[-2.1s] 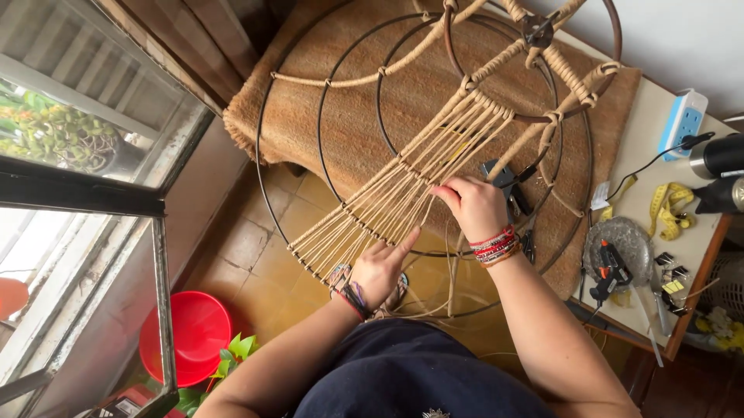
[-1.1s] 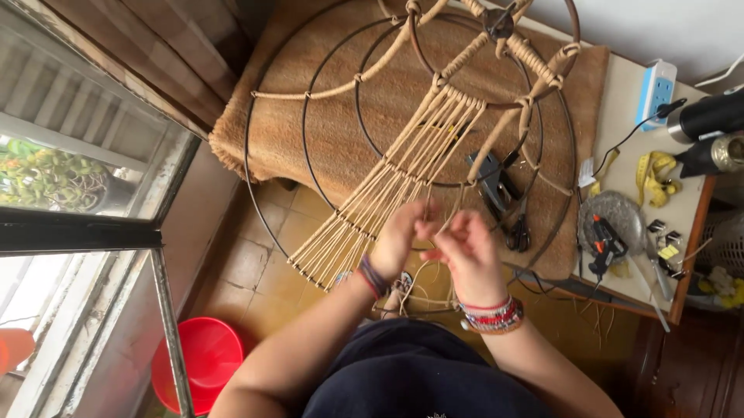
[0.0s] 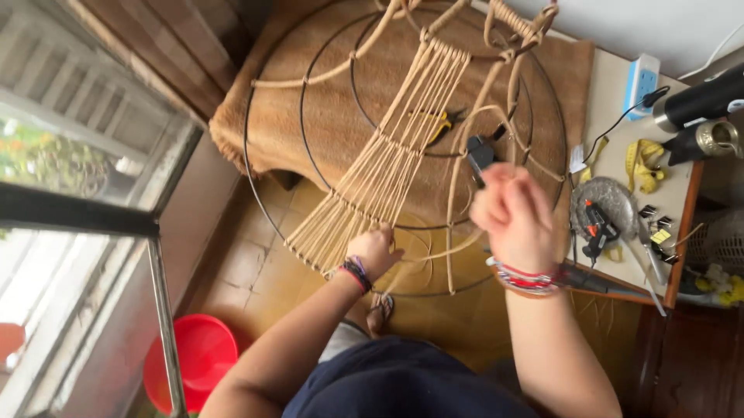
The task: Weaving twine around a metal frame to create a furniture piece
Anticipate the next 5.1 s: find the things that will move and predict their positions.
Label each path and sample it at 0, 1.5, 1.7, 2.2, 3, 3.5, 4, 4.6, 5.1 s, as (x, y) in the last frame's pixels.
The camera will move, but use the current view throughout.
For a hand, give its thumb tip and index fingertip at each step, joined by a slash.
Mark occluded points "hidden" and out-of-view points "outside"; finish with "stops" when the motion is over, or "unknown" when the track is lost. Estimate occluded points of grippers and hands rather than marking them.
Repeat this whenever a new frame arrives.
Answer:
long beige twine strand: (448, 251) (437, 255) (431, 270) (424, 270) (418, 258) (422, 260) (417, 254) (420, 244) (410, 228)
left hand: (406, 254)/(393, 242) (421, 245)/(408, 256) (414, 247)/(398, 254) (422, 245)/(418, 252) (420, 245)/(408, 263) (416, 249)/(405, 261) (419, 251)/(410, 265) (390, 238)/(395, 236) (403, 229)/(404, 228)
right hand: (497, 190)/(479, 179) (444, 221)/(430, 220) (480, 249)/(466, 253) (446, 278)/(440, 285) (431, 266)/(425, 273) (436, 257)/(429, 256) (441, 251)/(428, 254) (446, 199)/(439, 187) (428, 152)/(426, 147)

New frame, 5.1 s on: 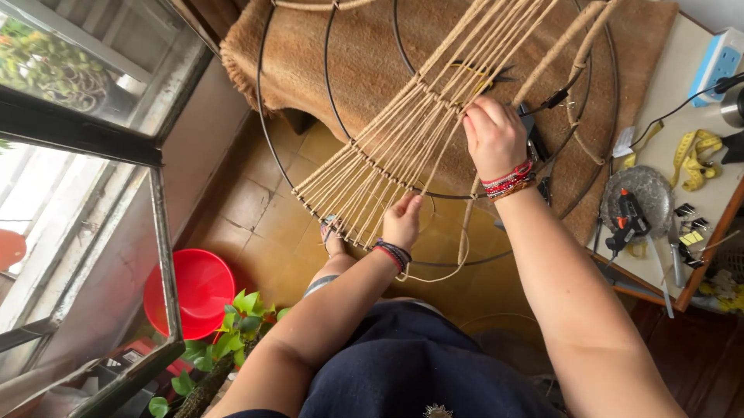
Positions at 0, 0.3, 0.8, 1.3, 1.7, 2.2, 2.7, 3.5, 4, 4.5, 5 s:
long beige twine strand: (430, 197) (426, 201) (418, 199) (421, 230) (439, 269) (415, 277) (410, 273) (407, 276) (418, 275) (418, 271) (414, 290)
left hand: (421, 197)/(420, 197) (416, 193)/(422, 193) (417, 200)/(426, 202) (401, 199)/(423, 202) (402, 222)/(411, 232) (392, 271)/(375, 269) (394, 280)/(374, 277) (397, 265)/(403, 277) (392, 275)/(394, 277) (395, 281)/(391, 276) (392, 269)/(386, 276)
right hand: (466, 115)/(465, 109) (472, 133)/(470, 118) (425, 190)/(424, 196) (445, 200)/(436, 197) (505, 239)/(490, 265) (458, 253)/(453, 258) (453, 216)/(436, 222) (416, 292)/(410, 297) (455, 307)/(447, 310) (449, 282)/(440, 280) (465, 275)/(443, 272)

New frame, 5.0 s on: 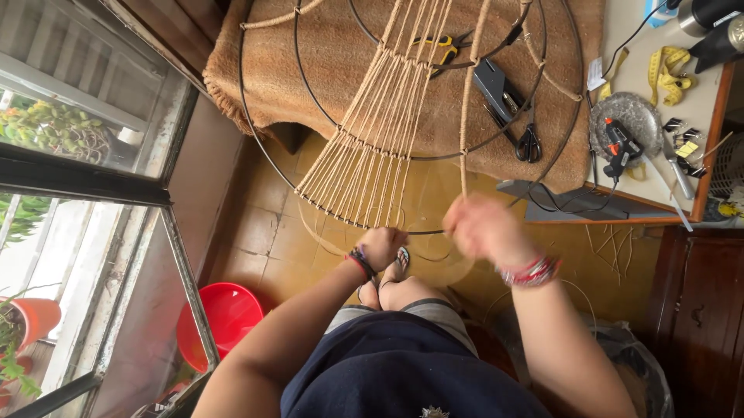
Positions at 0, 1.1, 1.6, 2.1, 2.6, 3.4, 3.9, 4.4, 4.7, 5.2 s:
long beige twine strand: (428, 244) (408, 234) (395, 231) (392, 233) (396, 238) (406, 287) (402, 263) (405, 259) (404, 254) (407, 272)
left hand: (404, 234)/(401, 244) (411, 226)/(419, 243) (392, 239)/(400, 239) (390, 237)/(399, 240) (394, 232)/(400, 233) (389, 257)/(399, 262) (403, 274)/(389, 279) (403, 275)/(392, 280) stops
right hand: (470, 210)/(449, 215) (427, 258)/(419, 266) (415, 248)/(404, 238) (422, 256)/(414, 254) (405, 232)/(402, 235) (436, 290)/(431, 291) (422, 283)/(413, 270) (424, 281)/(409, 275) (425, 285)/(413, 267) (432, 282)/(415, 282)

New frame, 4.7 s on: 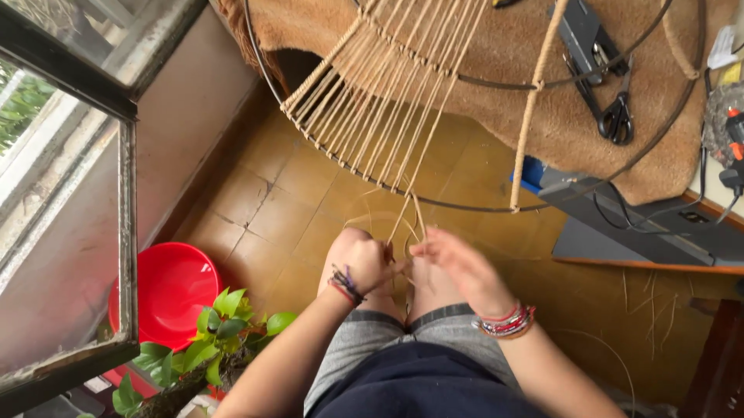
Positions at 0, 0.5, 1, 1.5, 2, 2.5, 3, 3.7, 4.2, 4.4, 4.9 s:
long beige twine strand: (416, 223) (416, 247) (403, 239) (406, 241) (415, 249) (431, 286) (411, 244) (411, 213) (432, 148) (451, 124) (462, 79)
left hand: (410, 262)/(389, 266) (409, 256)/(394, 264) (415, 253)/(406, 270) (409, 252)/(390, 277) (408, 250)/(389, 261) (404, 256)/(387, 261) (398, 236)/(406, 252) (400, 207)/(403, 226) (413, 166)/(402, 154) (452, 75)/(457, 62) (474, 18)/(469, 24)
right hand: (440, 269)/(428, 238) (455, 261)/(428, 257) (424, 287)/(413, 286) (434, 282)/(430, 282) (444, 223)/(418, 220) (444, 254)/(421, 236) (451, 242)/(434, 251) (437, 209)/(428, 214) (451, 111)/(454, 114) (500, 42)/(488, 52) (493, 73)/(474, 72)

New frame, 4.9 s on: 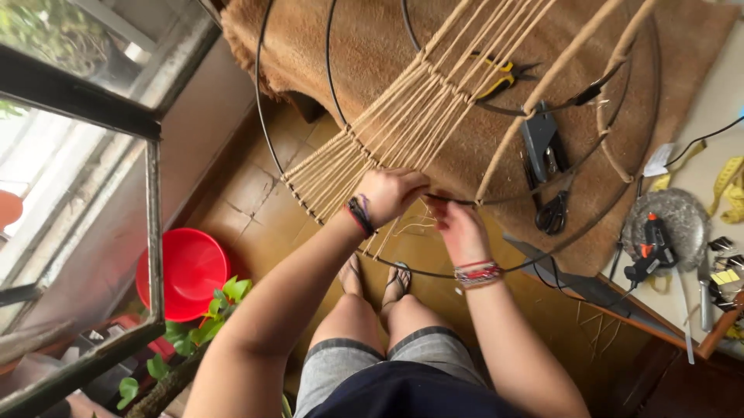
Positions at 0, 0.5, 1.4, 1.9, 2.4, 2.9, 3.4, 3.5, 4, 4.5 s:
long beige twine strand: (421, 211) (414, 264) (413, 267) (420, 294) (423, 314) (397, 290) (389, 299) (395, 291) (404, 287) (399, 270)
left hand: (427, 187)/(425, 187) (384, 269)/(380, 274) (389, 281)/(383, 278) (396, 290)/(379, 278) (387, 296)/(380, 275) (385, 293)/(390, 277) (384, 273)/(398, 278) (385, 278)/(389, 276) (391, 268)/(399, 278) (366, 285)/(380, 253)
right hand: (449, 199)/(438, 190) (479, 208)/(449, 207) (418, 291)/(406, 271) (446, 284)/(426, 262) (442, 289)/(427, 265) (420, 305)/(415, 304) (403, 319)/(394, 311) (411, 313)/(405, 296) (432, 283)/(419, 271) (419, 317)/(414, 280)

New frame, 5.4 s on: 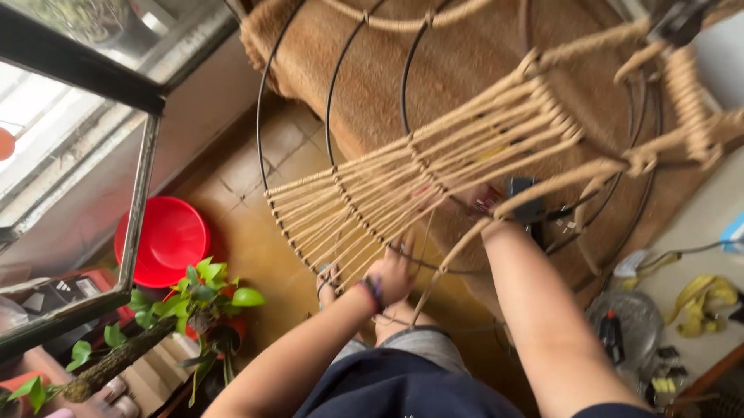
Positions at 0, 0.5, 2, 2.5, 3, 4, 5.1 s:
long beige twine strand: (425, 232) (420, 254) (362, 331) (362, 341) (355, 360) (353, 355) (388, 273)
left hand: (416, 273)/(411, 241) (464, 198)/(461, 203) (364, 328)/(366, 325) (361, 337)/(362, 343) (358, 348)/(356, 330) (353, 342)/(354, 343) (392, 265)/(393, 289)
right hand: (425, 159)/(413, 157) (480, 135)/(459, 113) (352, 379)/(351, 395) (350, 383)/(347, 392) (370, 391)/(363, 371) (352, 395)/(343, 392) (409, 309)/(406, 298)

